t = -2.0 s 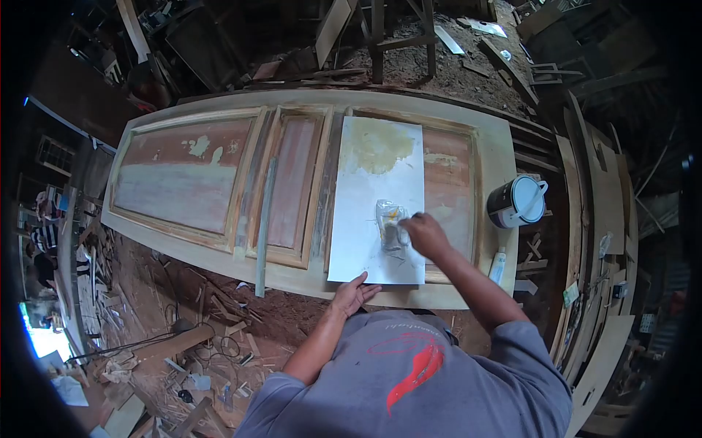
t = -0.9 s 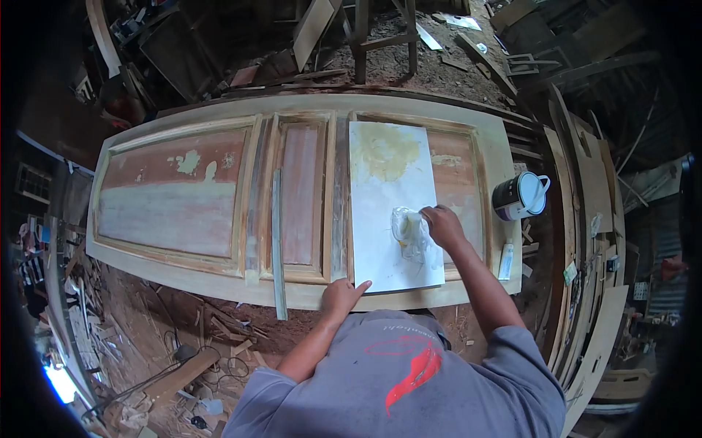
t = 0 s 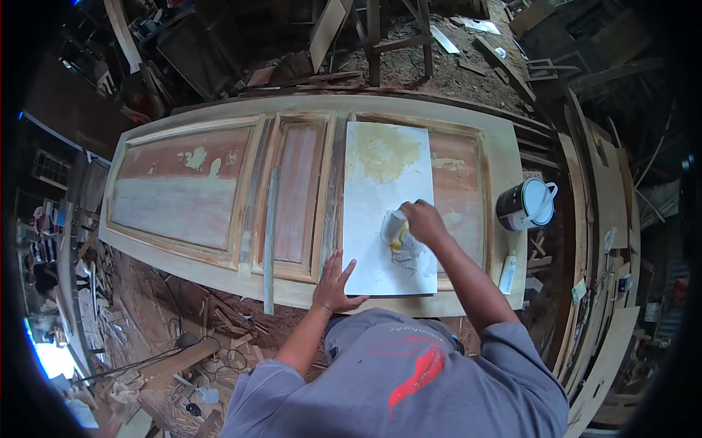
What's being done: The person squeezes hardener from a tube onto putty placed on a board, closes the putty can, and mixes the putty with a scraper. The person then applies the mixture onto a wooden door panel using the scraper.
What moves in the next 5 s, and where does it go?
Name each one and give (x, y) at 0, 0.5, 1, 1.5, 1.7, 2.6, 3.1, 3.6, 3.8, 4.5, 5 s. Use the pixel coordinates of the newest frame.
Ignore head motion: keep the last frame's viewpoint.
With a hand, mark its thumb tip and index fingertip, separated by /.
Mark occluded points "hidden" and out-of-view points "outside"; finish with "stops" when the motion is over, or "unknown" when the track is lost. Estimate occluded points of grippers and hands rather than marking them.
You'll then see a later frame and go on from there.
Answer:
flat metal putty scraper: (398, 221) (405, 246) (409, 238) (408, 226) (402, 245) (404, 229) (405, 242) (401, 251) (416, 221) (410, 248) (410, 224)
right hand: (408, 219)/(403, 216) (414, 251)/(406, 247) (419, 245)/(413, 242) (418, 233)/(414, 230) (410, 251)/(406, 250) (414, 230)/(407, 227) (416, 246)/(408, 242) (415, 257)/(410, 256) (425, 224)/(422, 222) (419, 251)/(416, 249) (419, 229)/(415, 227)

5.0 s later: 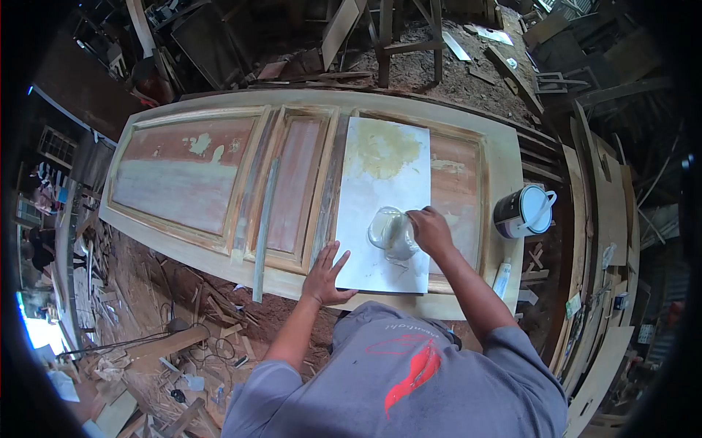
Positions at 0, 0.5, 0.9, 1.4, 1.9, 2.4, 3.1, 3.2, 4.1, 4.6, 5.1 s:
flat metal putty scraper: (404, 221) (393, 237) (390, 218) (384, 215) (390, 223) (386, 228) (399, 238) (403, 220) (405, 230) (395, 253) (402, 244)
right hand: (412, 227)/(409, 225) (402, 241)/(396, 237) (398, 219)/(396, 215) (391, 216)/(387, 212) (402, 229)/(394, 226) (395, 235)/(390, 231) (408, 237)/(405, 235) (411, 225)/(408, 222) (413, 240)/(409, 237) (407, 262)/(400, 260) (413, 245)/(406, 243)

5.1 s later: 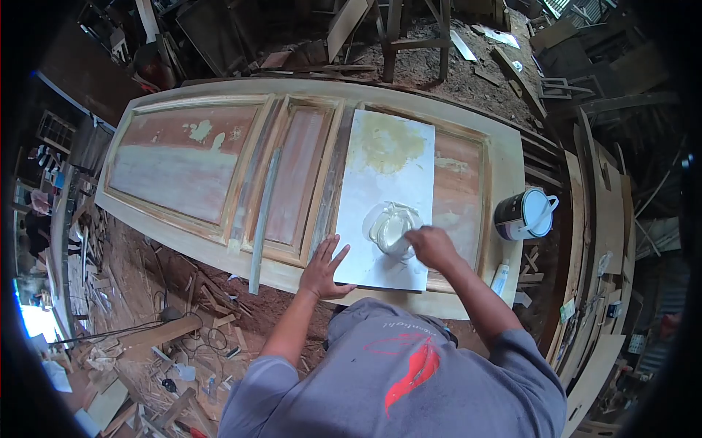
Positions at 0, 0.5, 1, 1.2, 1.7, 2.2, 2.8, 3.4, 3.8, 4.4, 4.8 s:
flat metal putty scraper: (404, 241) (402, 220) (404, 245) (417, 214) (414, 225) (400, 248) (404, 246) (391, 221) (390, 224) (398, 253) (401, 249)
right hand: (414, 242)/(407, 240) (411, 229)/(406, 226) (414, 237)/(413, 236) (421, 220)/(422, 219) (413, 232)/(416, 230) (410, 250)/(405, 247) (414, 246)/(410, 244) (404, 230)/(399, 228) (401, 231)/(396, 229) (414, 250)/(407, 247) (411, 252)/(404, 251)

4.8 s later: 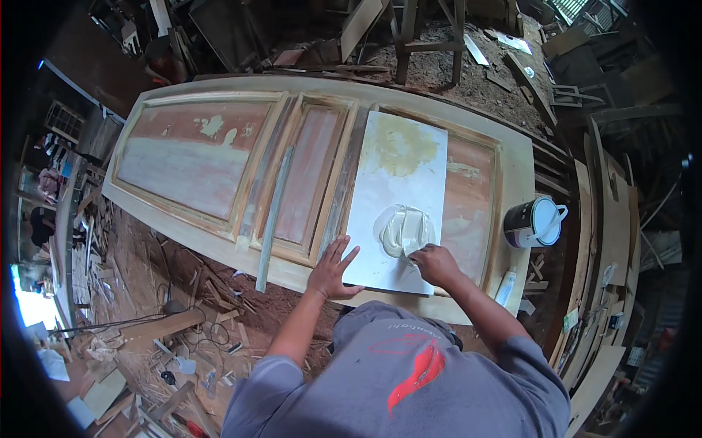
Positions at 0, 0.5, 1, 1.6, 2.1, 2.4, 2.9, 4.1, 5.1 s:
flat metal putty scraper: (411, 253) (403, 246) (394, 253) (412, 239) (418, 224) (416, 244) (405, 237) (408, 214) (406, 244)
right hand: (421, 256)/(414, 254) (415, 242)/(409, 241) (403, 259)/(394, 258) (425, 239)/(418, 236) (425, 232)/(424, 232) (428, 242)/(425, 241) (418, 236)/(411, 234) (421, 219)/(413, 216) (417, 246)/(411, 241)

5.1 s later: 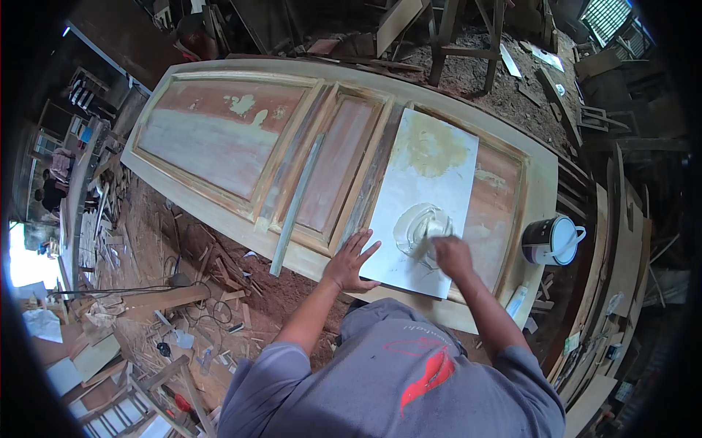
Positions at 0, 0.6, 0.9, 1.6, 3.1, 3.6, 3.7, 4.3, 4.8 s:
flat metal putty scraper: (428, 245) (431, 252) (450, 241) (440, 245) (422, 229) (430, 240) (415, 241) (437, 223) (447, 243)
right hand: (439, 249)/(433, 242) (443, 253)/(437, 248) (456, 245)/(456, 246) (445, 250)/(445, 254) (430, 234)/(432, 235) (433, 243)/(433, 241) (420, 247)/(420, 243) (447, 225)/(444, 221) (452, 246)/(452, 247)

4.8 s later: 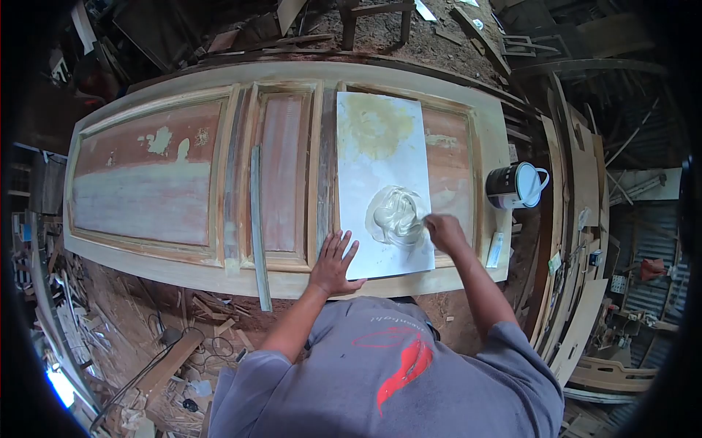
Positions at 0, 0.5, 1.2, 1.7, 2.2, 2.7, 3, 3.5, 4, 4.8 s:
white rectangular mixing board: (384, 181) (384, 181) (384, 181) (384, 178) (393, 179) (404, 176) (401, 175) (398, 179) (402, 175) (396, 178)
flat metal putty scraper: (421, 222) (412, 212) (430, 226) (431, 225) (454, 213) (471, 217) (489, 217) (448, 208) (458, 177) (473, 203)
left hand: (362, 281)/(358, 242) (363, 281)/(357, 242) (359, 276)/(344, 229) (365, 275)/(364, 263) (382, 266)/(382, 253) (388, 263)/(394, 248) (384, 265)/(387, 250) (383, 266)/(385, 252) (384, 264)/(389, 249) (379, 266)/(381, 253)
right hand: (428, 224)/(427, 224) (420, 214)/(419, 214) (440, 237)/(439, 226) (436, 235)/(434, 224) (466, 224)/(464, 216) (480, 236)/(480, 226) (497, 228)/(496, 217) (456, 206)/(452, 209) (468, 199)/(470, 186) (474, 220)/(478, 208)

